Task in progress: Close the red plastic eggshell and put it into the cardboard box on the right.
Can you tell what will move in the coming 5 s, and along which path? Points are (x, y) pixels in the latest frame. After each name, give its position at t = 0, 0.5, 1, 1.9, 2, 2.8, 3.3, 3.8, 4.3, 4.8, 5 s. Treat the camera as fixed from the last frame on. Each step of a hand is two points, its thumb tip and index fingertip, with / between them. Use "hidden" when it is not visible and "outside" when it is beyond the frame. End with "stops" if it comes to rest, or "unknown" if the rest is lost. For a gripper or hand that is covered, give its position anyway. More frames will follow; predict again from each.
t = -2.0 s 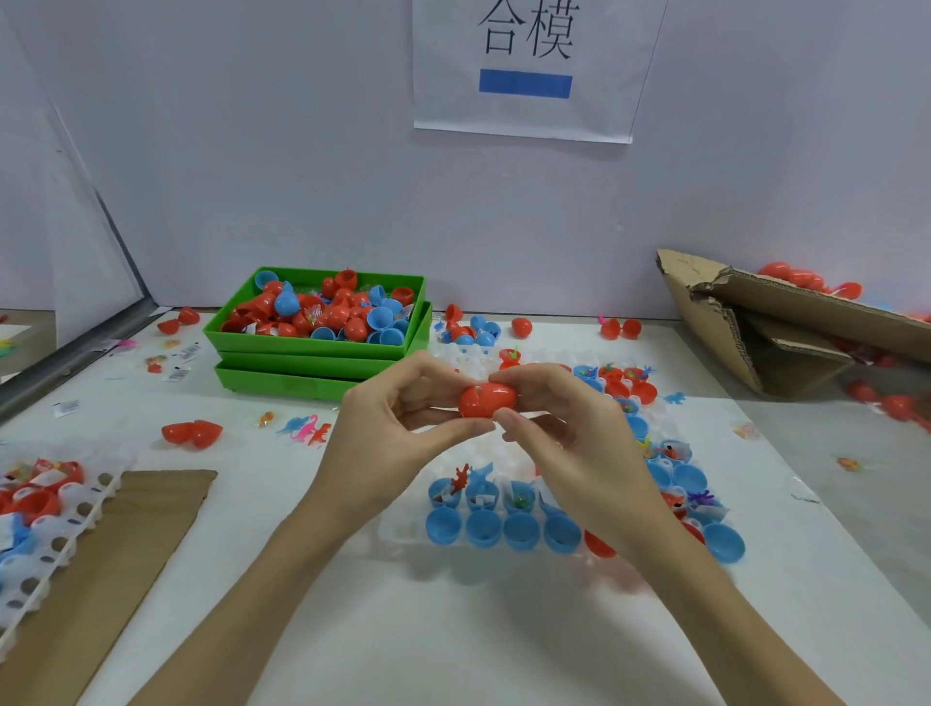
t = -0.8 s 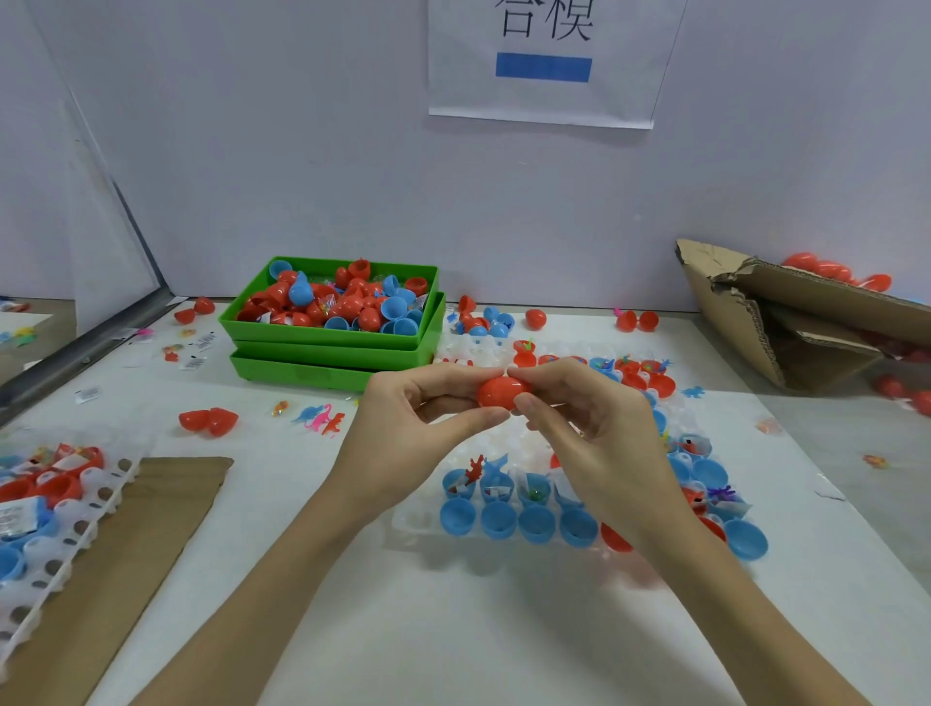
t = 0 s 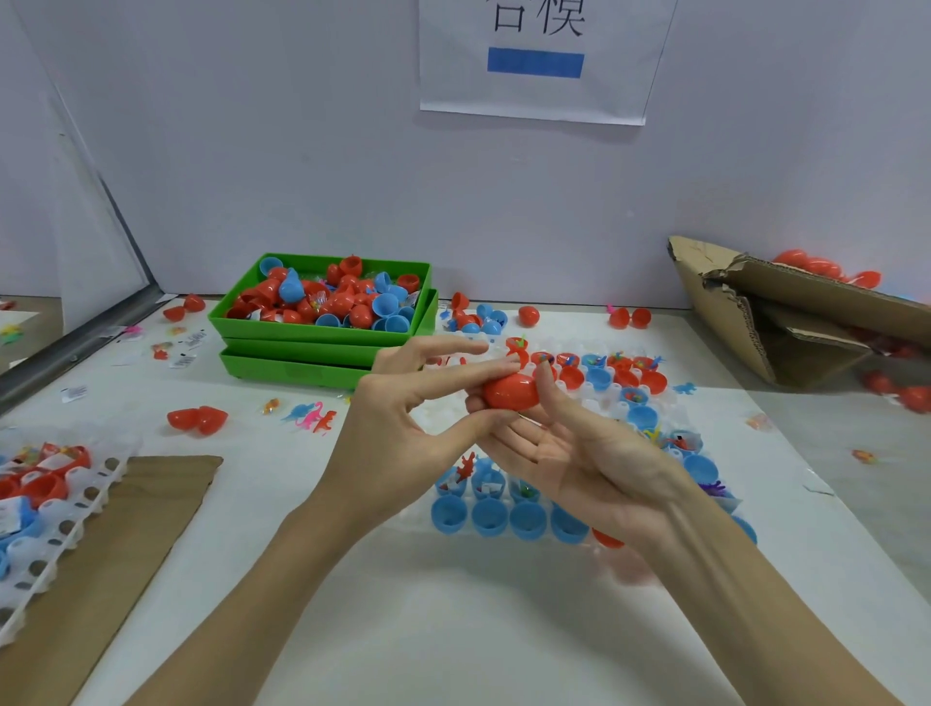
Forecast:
red plastic eggshell: (511, 392) (514, 386) (513, 379) (515, 395) (511, 395) (497, 395) (500, 383) (682, 228) hidden hidden hidden
left hand: (500, 412)/(504, 355) (510, 413)/(507, 350) (509, 399)/(504, 347) (499, 380)/(505, 379) (499, 385)/(510, 385) (489, 367)/(530, 391) (458, 353)/(489, 368) (400, 343)/(437, 373) (400, 344)/(434, 380) (391, 346)/(424, 382) (390, 345)/(423, 382)
right hand: (533, 368)/(475, 383) (531, 361)/(481, 376) (538, 359)/(471, 370) (481, 416)/(509, 367) (481, 417)/(504, 358) (476, 424)/(496, 352) (494, 409)/(496, 343) (680, 227)/(669, 235) (656, 324)/(631, 305) (671, 352)/(648, 331) (668, 338)/(653, 323)

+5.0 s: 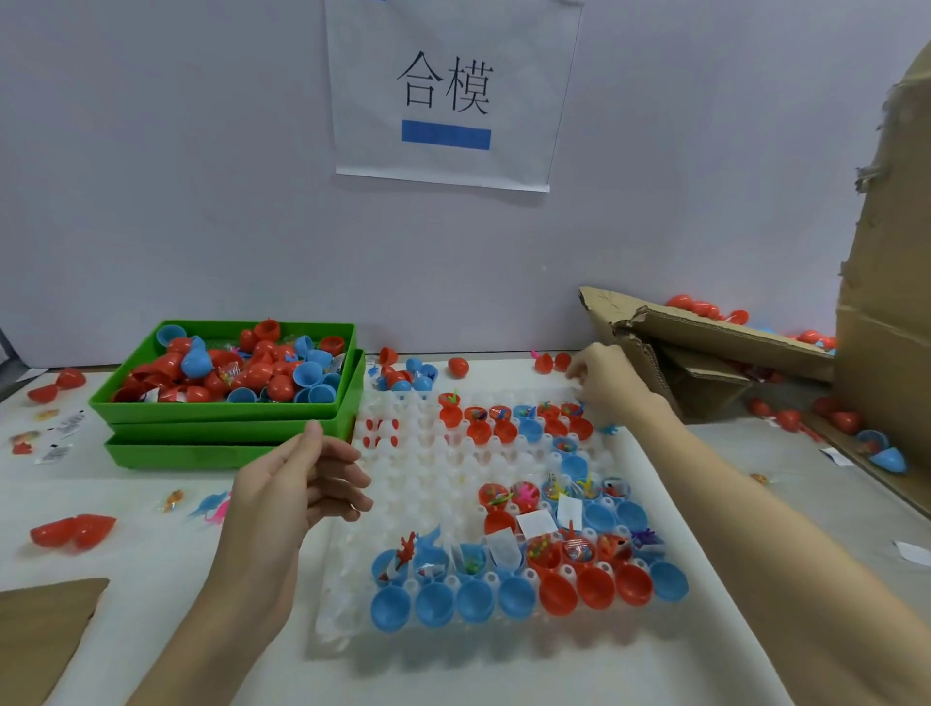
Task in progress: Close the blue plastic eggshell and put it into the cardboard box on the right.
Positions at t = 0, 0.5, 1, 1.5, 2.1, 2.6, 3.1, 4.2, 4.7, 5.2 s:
blue plastic eggshell: (390, 592) (390, 592) (390, 592) (390, 592) (396, 601) (425, 471) (432, 457) (445, 460) (438, 462) (437, 465)
left hand: (316, 425)/(355, 462) (317, 427)/(354, 463) (314, 429)/(352, 465) (351, 443)/(367, 465) (429, 648)/(398, 627) (413, 503)/(398, 491) (424, 468)/(408, 424) (429, 462)/(432, 431) (434, 476)/(422, 441) (434, 480)/(422, 443)
right hand: (589, 384)/(574, 370) (614, 397)/(607, 377) (586, 344)/(572, 327) (560, 385)/(545, 374) (525, 448)/(511, 437) (455, 487)/(440, 435) (451, 482)/(445, 438) (444, 481)/(441, 444) (445, 487)/(433, 436) (446, 485)/(439, 442)

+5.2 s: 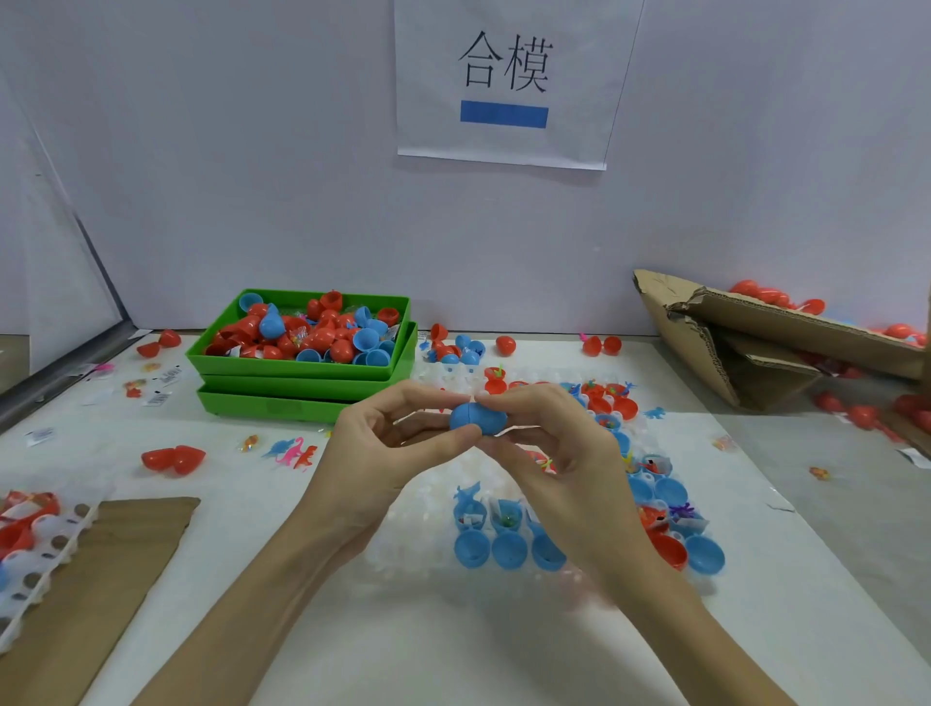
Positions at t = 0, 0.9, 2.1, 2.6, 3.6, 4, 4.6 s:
blue plastic eggshell: (479, 419) (514, 430) (500, 424) (487, 413) stops
left hand: (475, 427)/(465, 396) (517, 449)/(505, 411) (476, 404)/(504, 424) (468, 400)/(521, 403) (471, 399)/(486, 390) (486, 412)/(482, 413) (465, 402)/(504, 405)
right hand: (486, 435)/(482, 396) (475, 441)/(497, 400) (478, 447)/(490, 399) (474, 442)/(491, 373) (482, 432)/(506, 369) (486, 436)/(498, 380) (474, 433)/(503, 366)

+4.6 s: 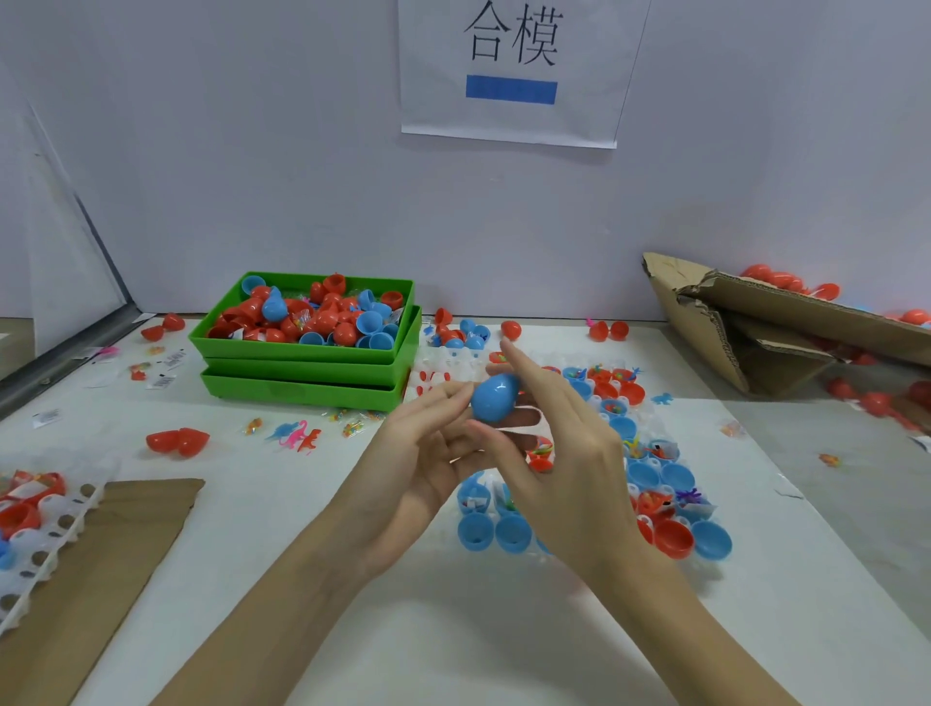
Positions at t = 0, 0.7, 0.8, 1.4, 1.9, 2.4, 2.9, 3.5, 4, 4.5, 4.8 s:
blue plastic eggshell: (495, 397) (502, 399) (551, 353) (691, 243) hidden hidden hidden hidden hidden hidden hidden
blue plastic eggshell: (474, 515) (474, 515) (474, 515) (474, 515) (481, 515) (475, 435) (480, 394) (488, 398) (482, 411) (473, 401) (479, 397)
left hand: (470, 384)/(510, 388) (456, 372)/(495, 398) (426, 361)/(473, 393) (399, 353)/(440, 400) (505, 564)/(470, 538) (481, 464)/(462, 458) (468, 422)/(451, 374) (478, 419)/(479, 366) (474, 409)/(488, 386) (458, 402)/(454, 384) (472, 411)/(473, 369)
right hand: (478, 415)/(509, 347) (490, 411)/(502, 361) (541, 350)/(537, 337) (638, 253)/(618, 257) (601, 342)/(615, 399) (539, 363)/(546, 367) (502, 405)/(498, 371) (497, 420)/(487, 376) (483, 432)/(486, 391) (480, 420)/(473, 379) (487, 414)/(479, 373)

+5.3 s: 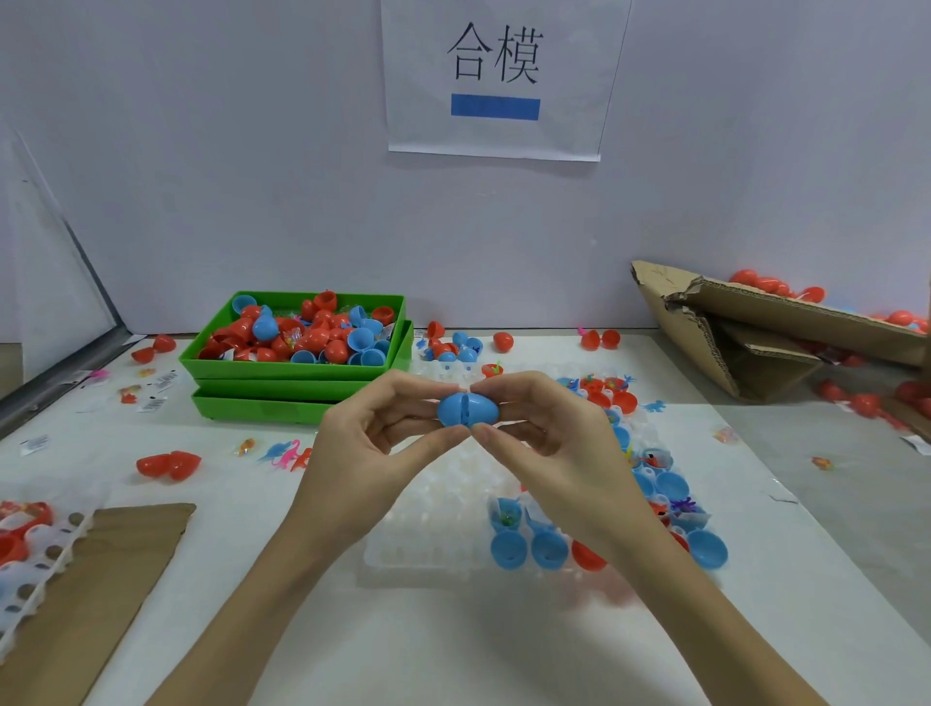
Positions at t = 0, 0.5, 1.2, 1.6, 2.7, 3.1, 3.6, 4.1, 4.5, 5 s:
blue plastic eggshell: (467, 410) (465, 412) (465, 421) (466, 407) (496, 410) (476, 420) (475, 415) (482, 407) (479, 425) (473, 425)
left hand: (465, 436)/(454, 392) (475, 436)/(455, 388) (467, 446)/(454, 394) (468, 428)/(455, 378) (472, 443)/(490, 392) (479, 440)/(493, 386) (471, 432)/(489, 384) (468, 417)/(498, 369) (468, 413)/(477, 410) (458, 414)/(466, 422)
right hand: (477, 429)/(476, 393) (490, 416)/(474, 379) (487, 422)/(474, 398) (489, 408)/(475, 390) (479, 426)/(475, 406) (475, 443)/(443, 405) (480, 423)/(447, 385) (471, 418)/(456, 389) (456, 449)/(473, 398) (468, 447)/(465, 383)

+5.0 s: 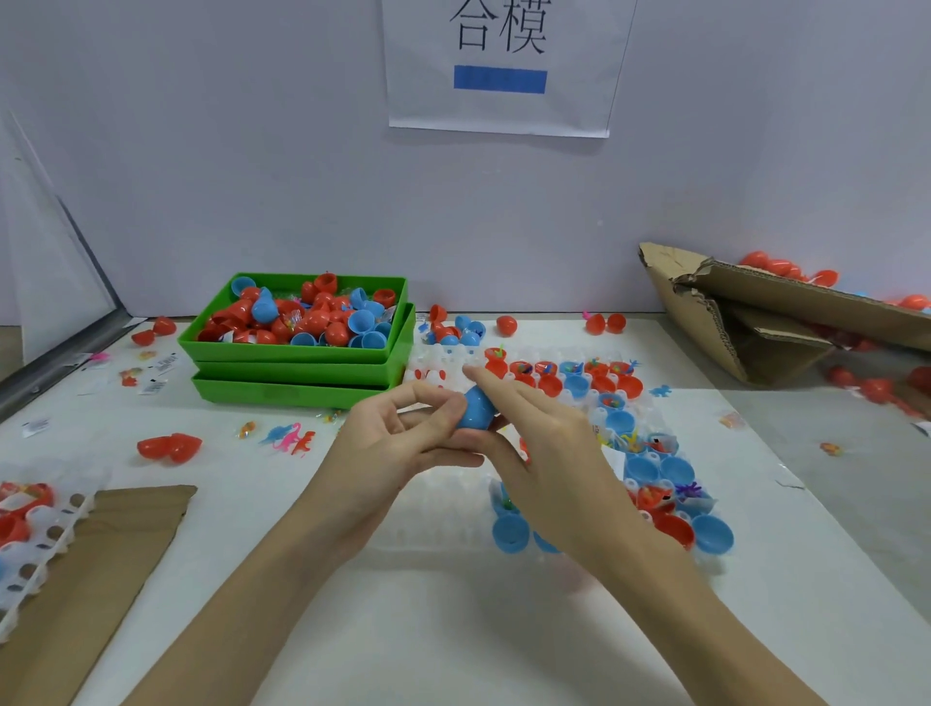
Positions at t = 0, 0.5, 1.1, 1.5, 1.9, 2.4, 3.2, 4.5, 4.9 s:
blue plastic eggshell: (476, 408) (573, 324) (735, 237) hidden hidden hidden hidden hidden hidden
blue plastic eggshell: (509, 518) (509, 518) (509, 518) (512, 518) (507, 447) (474, 397) (466, 394) (467, 393) (472, 403)
left hand: (460, 396)/(469, 404) (386, 360)/(413, 376) (396, 360)/(423, 401) (529, 555)/(512, 529) (498, 477)/(495, 467) (466, 406)/(448, 400) (458, 401)/(462, 359) (468, 415)/(458, 371) (468, 423)/(459, 381)
right hand: (470, 429)/(467, 364) (587, 311)/(545, 317) (631, 282)/(596, 275) (608, 344)/(569, 349) (553, 375)/(531, 368) (496, 399)/(488, 372) (482, 408)/(471, 371) (489, 393)/(468, 363) (459, 412)/(467, 364)

